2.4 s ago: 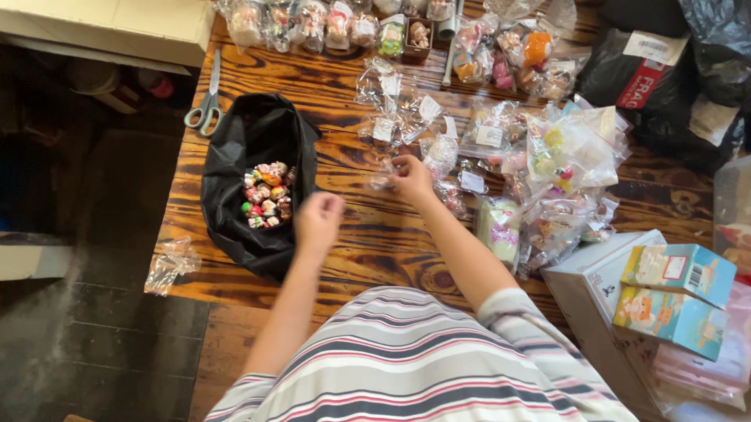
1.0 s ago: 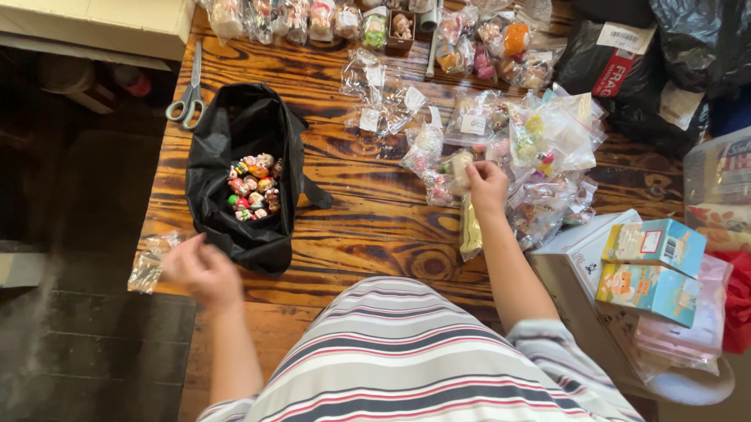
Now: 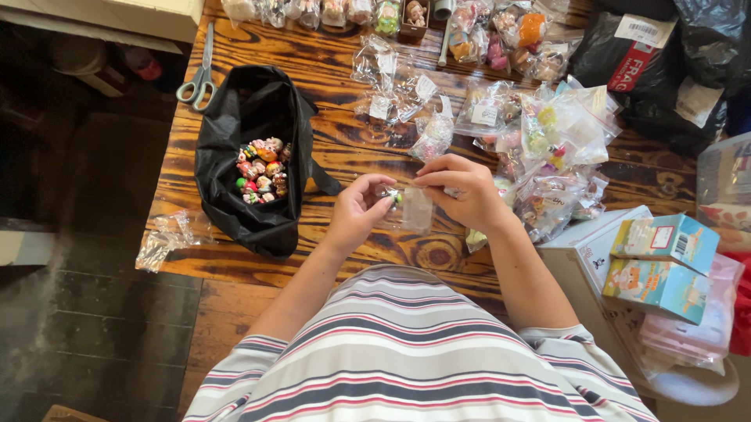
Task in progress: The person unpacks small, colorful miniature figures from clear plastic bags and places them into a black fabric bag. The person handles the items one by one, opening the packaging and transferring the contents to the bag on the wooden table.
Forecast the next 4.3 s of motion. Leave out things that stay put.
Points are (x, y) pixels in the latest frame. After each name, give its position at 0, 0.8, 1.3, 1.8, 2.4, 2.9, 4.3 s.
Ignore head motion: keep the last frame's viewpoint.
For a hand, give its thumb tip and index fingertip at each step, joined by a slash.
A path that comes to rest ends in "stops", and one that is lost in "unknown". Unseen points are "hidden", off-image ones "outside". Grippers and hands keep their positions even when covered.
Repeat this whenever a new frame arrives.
small clear bag with white label: (412, 207) (415, 210) (409, 217) (397, 211) (389, 195) (397, 190) (355, 102)
green and black miniature figure: (393, 197) hidden hidden hidden hidden (384, 169) (420, 198)
left hand: (391, 202)/(392, 183) (413, 192)/(412, 192) (411, 188)/(410, 194) (400, 183)/(400, 191) (375, 168)/(372, 169) (395, 164)/(386, 141) (416, 214)/(411, 189)
right hand: (425, 190)/(418, 182) (429, 204)/(420, 194) (430, 206)/(433, 201) (423, 223)/(420, 221) (403, 210)/(404, 195) (408, 198)/(396, 186) (426, 205)/(420, 191)

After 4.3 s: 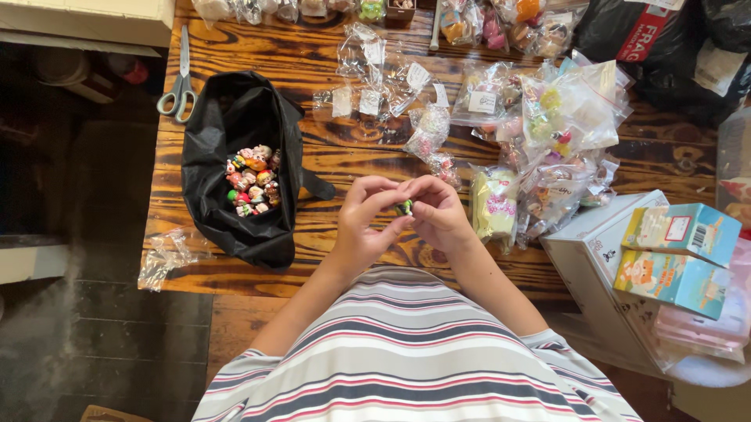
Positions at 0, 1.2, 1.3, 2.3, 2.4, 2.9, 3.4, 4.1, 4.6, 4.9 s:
green and black miniature figure: (405, 207) (247, 154) (246, 153) (261, 142) stops
clear outer plastic bag: (442, 168) (442, 168) (442, 168) (412, 200) (416, 203) (414, 206) (415, 202) (440, 250) (409, 254) (384, 240)
black and pink miniature figure: hidden hidden hidden (400, 190) (405, 193) (402, 195) (408, 214) (416, 241) (392, 231) (375, 222)
red miniature figure: hidden hidden hidden (417, 206) (421, 208) (415, 214) (413, 201) (434, 268) (400, 267) (374, 256)
left hand: (408, 218)/(400, 193) (251, 152)/(243, 152) (248, 152)/(239, 150) (400, 194)/(399, 169) (400, 198)/(400, 169) (396, 206)/(401, 168) (402, 206)/(404, 176) (417, 222)/(417, 223) (378, 215)/(376, 211) (361, 200)/(358, 195)
right hand: (418, 206)/(412, 191) (494, 163)/(490, 155) (497, 169)/(494, 161) (438, 199)/(436, 195) (446, 195)/(442, 196) (448, 205)/(445, 201) (438, 217)/(443, 214) (460, 207)/(462, 208) (446, 229)/(441, 221) (404, 235)/(394, 222)

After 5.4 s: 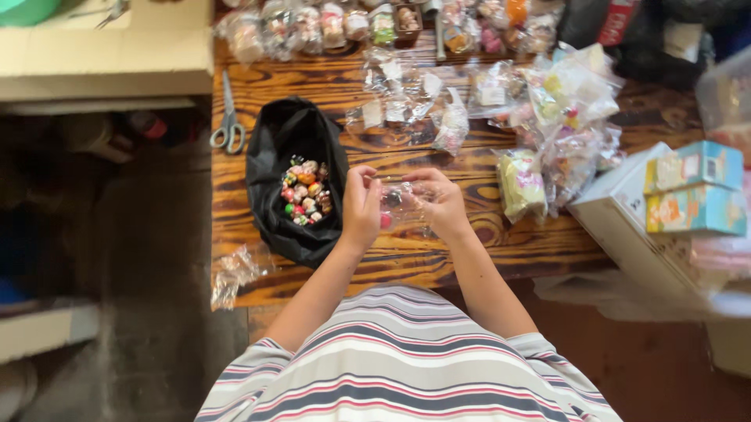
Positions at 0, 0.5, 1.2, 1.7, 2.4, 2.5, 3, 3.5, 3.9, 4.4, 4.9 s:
clear outer plastic bag: (398, 205) (398, 220) (396, 208) stops
black and pink miniature figure: (399, 192) (438, 170) (415, 162) (411, 175) (383, 168) (383, 169) (379, 163) (365, 175) (369, 178) (359, 194) (357, 190)
small clear plastic wrapper: hidden (440, 169) (424, 157) (421, 171) (399, 162) (400, 165) (387, 165) (372, 174) (364, 179) (353, 192) (336, 194)
left hand: (372, 181)/(371, 173) (400, 204)/(392, 199) (412, 174)/(411, 180) (405, 182)/(403, 184) (379, 182)/(380, 172) (376, 176)/(372, 169) (362, 160)/(370, 148) (348, 160)/(347, 163) (346, 164)/(342, 182) (336, 174)/(344, 193) (312, 178)/(312, 188)
right hand: (409, 196)/(409, 188) (457, 171)/(464, 164) (446, 151)/(449, 131) (439, 160)/(419, 148) (442, 147)/(440, 149) (435, 148)/(431, 151) (409, 167)/(402, 160) (385, 174)/(380, 171) (378, 178)/(368, 170) (373, 184)/(367, 180) (369, 181)/(364, 175)

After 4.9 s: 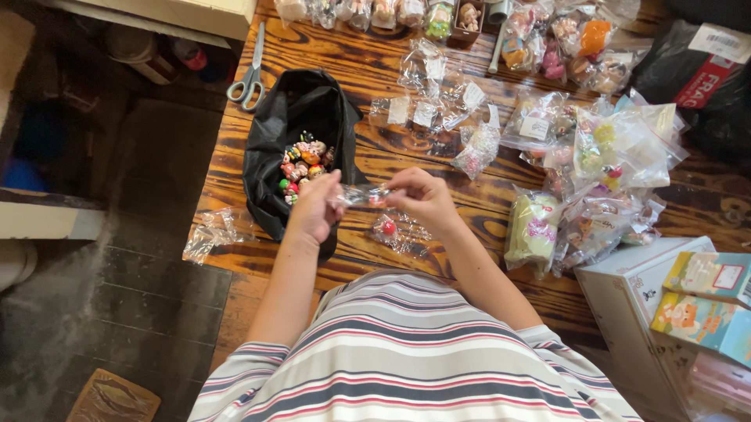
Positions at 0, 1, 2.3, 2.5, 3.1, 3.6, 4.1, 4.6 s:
clear outer plastic bag: (401, 233) (401, 233) (448, 215) (451, 196) (471, 117) (453, 151) stops
black and pink miniature figure: (377, 198) (312, 129) (318, 130) stops
red miniature figure: (388, 227) (388, 227) (436, 206) (450, 194) (499, 177) (457, 187) (437, 195) (437, 183)
small clear plastic wrapper: hidden hidden hidden hidden (487, 178) (455, 187) (437, 192) (439, 177)
left hand: (334, 172)/(330, 183) (312, 127)/(291, 110) (435, 188)/(425, 185) (432, 174)/(424, 173) (461, 116)/(457, 84) (449, 186)/(452, 177) (428, 178)/(430, 171) (423, 185)/(410, 172)
right hand: (392, 194)/(388, 186) (432, 217)/(434, 216) (436, 210)/(420, 207) (451, 200)/(440, 193) (494, 187)/(495, 176) (467, 191)/(470, 183) (463, 178)/(467, 192) (457, 192)/(462, 180)

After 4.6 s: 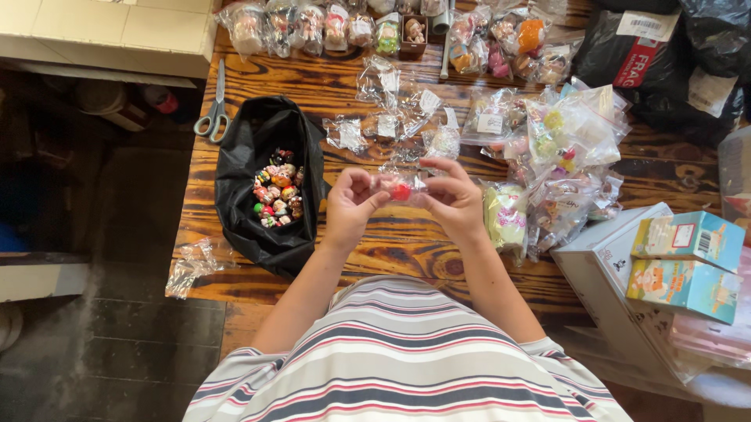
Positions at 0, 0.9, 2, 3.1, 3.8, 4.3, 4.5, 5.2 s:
red miniature figure: (399, 191) (413, 202) (256, 152) stops
small clear plastic wrapper: (399, 185) (369, 249) (310, 192) (194, 258) hidden hidden hidden hidden
small clear pouch with white sticker: hidden hidden hidden (534, 248) (427, 211) (353, 134) (342, 131) (342, 131)
cream and brown miniature figure: hidden hidden hidden hidden hidden (542, 252) (527, 259) (252, 171)
left hand: (385, 195)/(371, 184) (378, 211)/(382, 209) (300, 183)/(293, 161) (172, 263)/(166, 248) (407, 210)/(416, 189) (365, 157)/(358, 133) (431, 224)/(438, 205) (262, 170)/(249, 165)
right hand: (418, 197)/(421, 185) (424, 207)/(426, 187) (502, 231)/(500, 225) (544, 251)/(548, 253) (473, 244)/(487, 229) (536, 252)/(549, 247) (538, 266)/(526, 259) (527, 248)/(536, 234)

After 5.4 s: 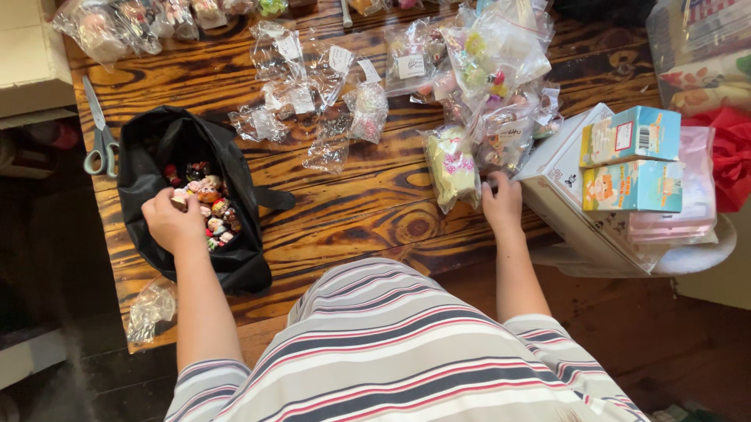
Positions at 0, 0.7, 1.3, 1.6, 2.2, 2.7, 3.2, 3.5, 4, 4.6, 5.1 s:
white and blue miniature figure: hidden (381, 209) (368, 224) (365, 220) (352, 209) (345, 195) (347, 202) (338, 205) (331, 207) (188, 183) hidden
clear cellophane wrapper: hidden (381, 203) (368, 225) (367, 224) (367, 219) (368, 189) (354, 198) (342, 201) (245, 240) (225, 294) (284, 228)
left hand: (190, 194)/(168, 190) (378, 206)/(374, 185) (368, 209)/(369, 198) (366, 199)/(370, 199) (349, 190)/(352, 184) (335, 189)/(325, 171) (325, 177)/(317, 169) (309, 175)/(297, 174) (214, 229)/(215, 228) (186, 302)/(175, 293) (262, 224)/(246, 207)
right hand: (485, 183)/(494, 175) (386, 223)/(385, 185) (381, 211)/(381, 202) (395, 216)/(392, 215) (396, 227)/(393, 224) (401, 187)/(404, 183) (365, 209)/(357, 185) (354, 212)/(348, 196) (338, 207)/(340, 188) (197, 182)/(183, 176) (365, 205)/(354, 195)

